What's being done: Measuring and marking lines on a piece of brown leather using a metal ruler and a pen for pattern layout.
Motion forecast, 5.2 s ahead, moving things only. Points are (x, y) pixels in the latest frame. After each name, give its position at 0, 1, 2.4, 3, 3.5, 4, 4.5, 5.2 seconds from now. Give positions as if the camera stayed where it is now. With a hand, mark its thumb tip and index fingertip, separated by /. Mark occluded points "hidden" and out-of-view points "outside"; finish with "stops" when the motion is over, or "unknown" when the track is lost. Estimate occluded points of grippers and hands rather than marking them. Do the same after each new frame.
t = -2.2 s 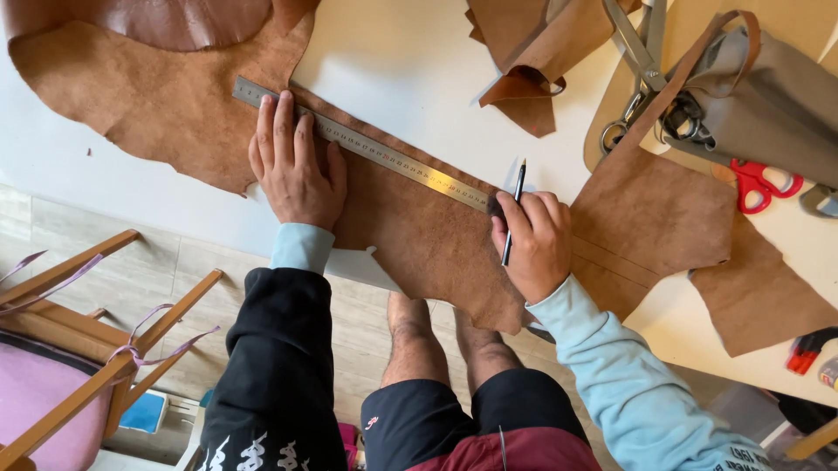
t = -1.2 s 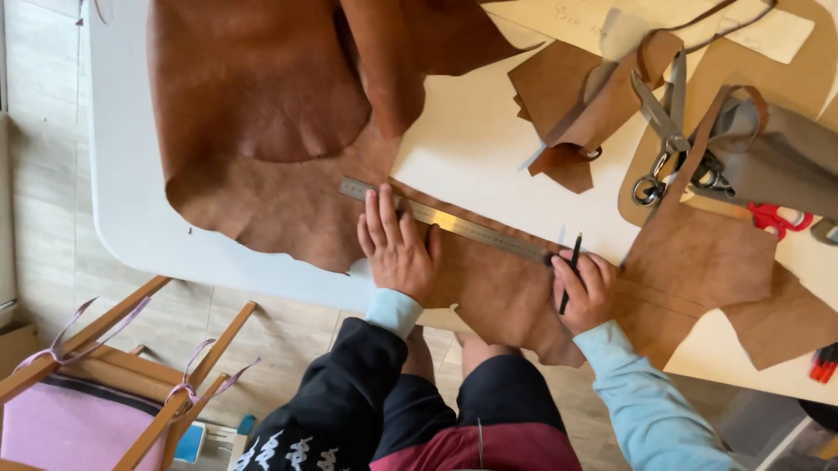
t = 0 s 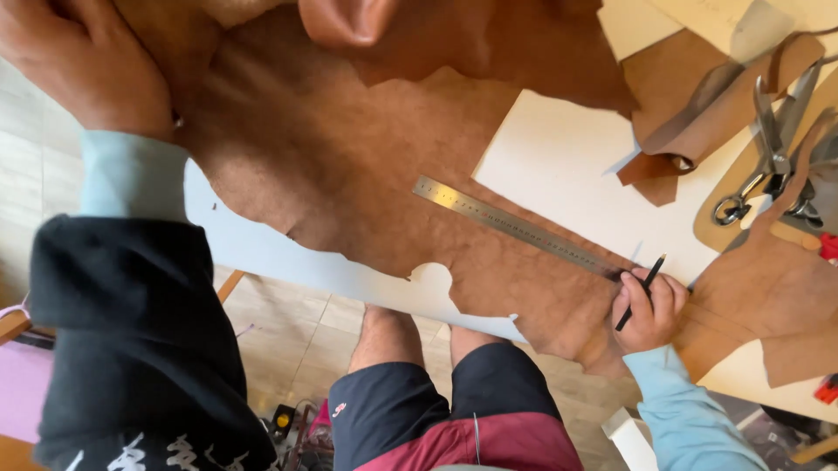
metal ruler: (526, 232) (527, 223) (512, 213) (487, 213) (462, 202) (439, 194) (450, 199) (432, 190)
black pen: (640, 293) (663, 302) (650, 290) (640, 283) (626, 277) (594, 271) (603, 279) (566, 245)
large brown leather hide: (412, 137) (422, 126) (422, 126) (423, 120) (408, 119) (405, 123) (428, 133) (422, 138)
left hand: (61, 2)/(59, 19) (407, 202)/(391, 170) (403, 185)/(370, 138) (351, 171)/(329, 121) (319, 131)/(321, 78) (338, 116)/(307, 52) (311, 91)/(305, 52) (373, 198)/(362, 192)
right hand: (628, 288)/(625, 277) (649, 288)/(666, 276) (626, 277)/(647, 264) (616, 271)/(636, 258) (602, 265)/(621, 251) (551, 266)/(582, 249) (574, 270)/(587, 262) (542, 235)/(546, 230)

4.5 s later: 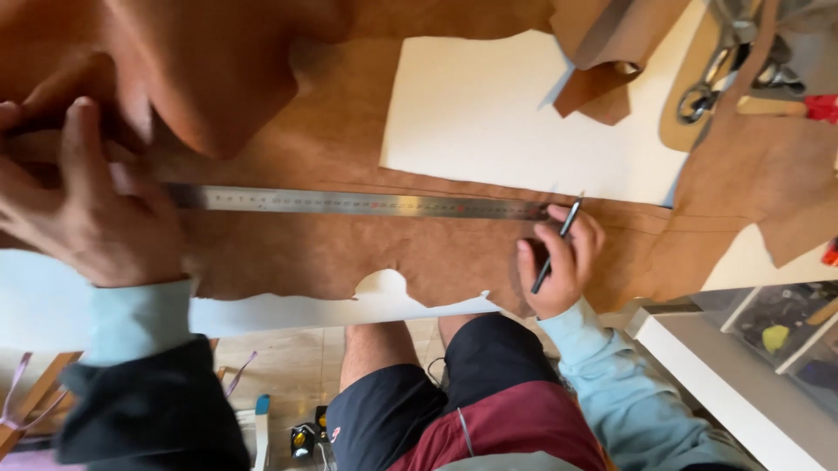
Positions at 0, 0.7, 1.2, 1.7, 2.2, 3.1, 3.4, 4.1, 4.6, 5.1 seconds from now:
metal ruler: (367, 204) (341, 203) (336, 198) (345, 197) (359, 198) (369, 199) stops
black pen: (558, 243) (507, 220) (503, 216) (529, 220) (544, 223) (572, 229) stops
left hand: (118, 152)/(85, 106) (268, 240)/(255, 236) (265, 245)/(265, 223) (268, 244)/(266, 227) (293, 239)/(302, 197) (302, 244)/(309, 209) (301, 250)/(306, 216) (303, 247)/(298, 211) (318, 241)/(304, 188) (318, 238)/(298, 184)
right hand: (525, 243)/(537, 228) (478, 216)/(481, 208) (478, 214)/(480, 202) (502, 222)/(505, 203) (522, 219)/(521, 207) (548, 223)/(549, 213) (550, 223)/(550, 214) (549, 219)/(549, 212) (540, 224)/(546, 212) (539, 224)/(545, 211)

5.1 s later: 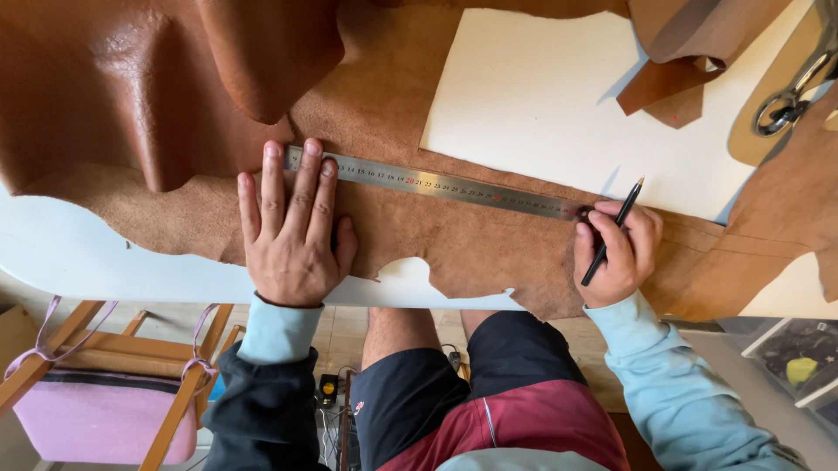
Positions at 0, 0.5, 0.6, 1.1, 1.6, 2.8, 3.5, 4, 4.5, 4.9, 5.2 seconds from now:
metal ruler: (405, 179) (405, 179) (402, 179) (397, 177) (396, 177) (397, 179) (398, 179) (401, 178) (399, 179) (390, 179) (388, 170)
black pen: (613, 233) (613, 239) (611, 239) (608, 240) (605, 239) (606, 238) (606, 237) (614, 230) (615, 238) (581, 248) (573, 252)
left hand: (347, 215)/(332, 157) (346, 224)/(333, 191) (346, 224)/(333, 191) (341, 223)/(330, 192) (346, 222)/(332, 166) (346, 222)/(338, 183) (353, 224)/(337, 177) (357, 225)/(342, 176) (355, 223)/(339, 176) (338, 215)/(303, 163) (181, 136)/(124, 111)
right hand: (580, 225)/(588, 212) (577, 230)/(591, 216) (579, 232)/(589, 217) (574, 234)/(586, 219) (572, 234)/(582, 220) (576, 230)/(583, 217) (576, 230)/(583, 217) (579, 219)/(591, 213) (578, 232)/(592, 221) (554, 246)/(559, 232) (552, 247)/(553, 233)

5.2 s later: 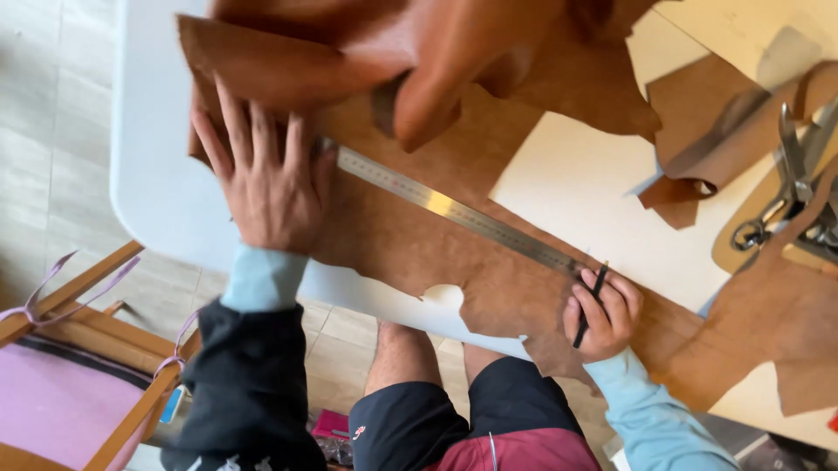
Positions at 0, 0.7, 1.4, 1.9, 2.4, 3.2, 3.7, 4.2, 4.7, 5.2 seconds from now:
metal ruler: (448, 208) (458, 212) (448, 209) (452, 205) (445, 198) (439, 195) (360, 155) (348, 150) (439, 191) (444, 191)
black pen: (591, 305) (588, 304) (593, 303) (603, 286) (510, 210) (499, 204) (407, 162) (371, 143) (498, 253) (485, 242)
left hand: (333, 139)/(297, 112) (289, 89)/outside (433, 223)/(425, 186) (430, 221)/(424, 186) (431, 220)/(426, 185) (429, 217)/(424, 182) (419, 212)/(413, 182) (412, 211)/(412, 192) (427, 215)/(413, 180) (430, 216)/(415, 181)
right hand: (574, 298)/(575, 287) (570, 299)/(573, 287) (570, 295)/(575, 284) (577, 281)/(584, 265) (481, 197)/(481, 195) (470, 190)/(471, 189) (373, 150)/(373, 143) (341, 134)/(340, 125) (470, 238)/(483, 235) (459, 225)/(468, 225)

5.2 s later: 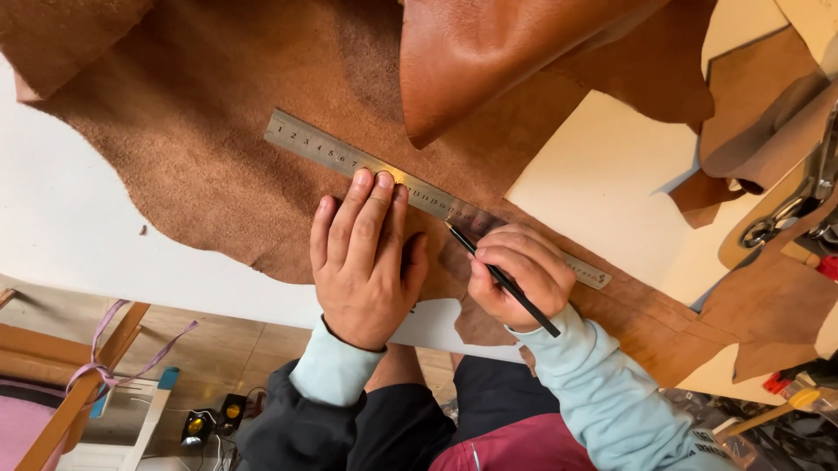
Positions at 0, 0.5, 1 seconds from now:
black pen: (503, 280) (466, 266) (456, 261)
left hand: (424, 234)/(406, 191) (422, 230)/(407, 192) (411, 225)/(390, 176)
right hand: (470, 259)/(478, 253) (425, 239)/(436, 234) (415, 232)/(429, 232)

